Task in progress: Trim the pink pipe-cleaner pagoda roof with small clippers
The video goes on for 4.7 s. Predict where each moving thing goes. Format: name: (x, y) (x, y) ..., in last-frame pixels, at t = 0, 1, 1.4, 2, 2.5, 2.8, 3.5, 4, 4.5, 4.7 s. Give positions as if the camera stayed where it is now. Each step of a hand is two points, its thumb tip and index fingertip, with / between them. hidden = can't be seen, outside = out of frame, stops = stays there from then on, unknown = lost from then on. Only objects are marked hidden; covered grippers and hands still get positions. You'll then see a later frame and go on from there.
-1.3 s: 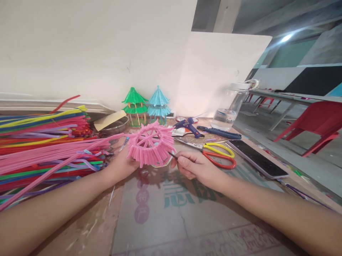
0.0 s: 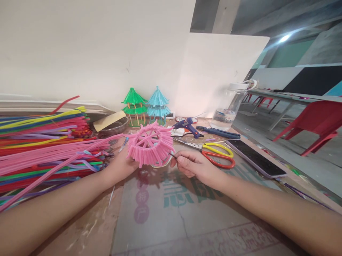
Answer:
left hand: (150, 155)/(154, 142) (150, 155)/(153, 142) (151, 154)/(154, 142) (150, 154)/(154, 142) (148, 155)/(151, 144) (149, 156)/(153, 145) (149, 155)/(153, 146) (150, 155)/(151, 149) stops
right hand: (176, 158)/(173, 168) (176, 157)/(174, 168) (175, 157)/(171, 167) (174, 158)/(172, 168) (176, 156)/(172, 167) (174, 161)/(168, 161) (175, 162)/(166, 160) (174, 161)/(168, 164) stops

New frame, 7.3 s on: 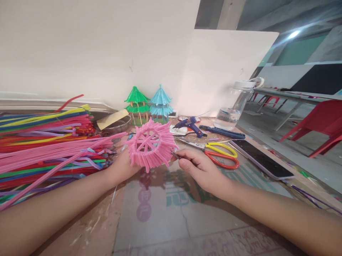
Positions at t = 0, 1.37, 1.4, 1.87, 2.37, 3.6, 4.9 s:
left hand: (153, 154)/(157, 148) (156, 155)/(160, 145) (156, 154)/(160, 145) (156, 155)/(160, 144) (151, 152)/(156, 141) unknown
right hand: (176, 160)/(168, 159) (176, 160)/(169, 161) (176, 159)/(169, 161) (177, 159)/(171, 160) (174, 155)/(171, 158) (171, 160)/(168, 166) (177, 154)/(179, 166)

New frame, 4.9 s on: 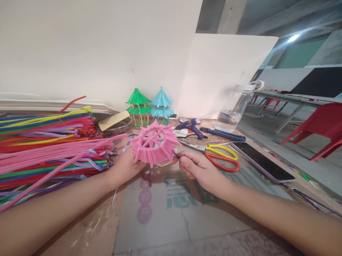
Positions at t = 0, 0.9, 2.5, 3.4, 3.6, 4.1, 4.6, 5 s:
left hand: (152, 155)/(157, 146) (153, 154)/(157, 151) (152, 152)/(153, 148) (151, 155)/(154, 153) (148, 156)/(151, 155) (150, 155)/(153, 154) (151, 154)/(155, 154) (151, 155)/(156, 152)
right hand: (178, 156)/(179, 168) (178, 156)/(178, 166) (178, 154)/(172, 162) (178, 154)/(176, 166) stops

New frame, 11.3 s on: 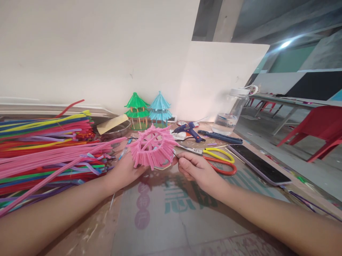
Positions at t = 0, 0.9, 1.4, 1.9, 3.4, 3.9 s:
right hand: (176, 158)/(176, 168) (178, 162)/(172, 170) (176, 162)/(170, 174) stops

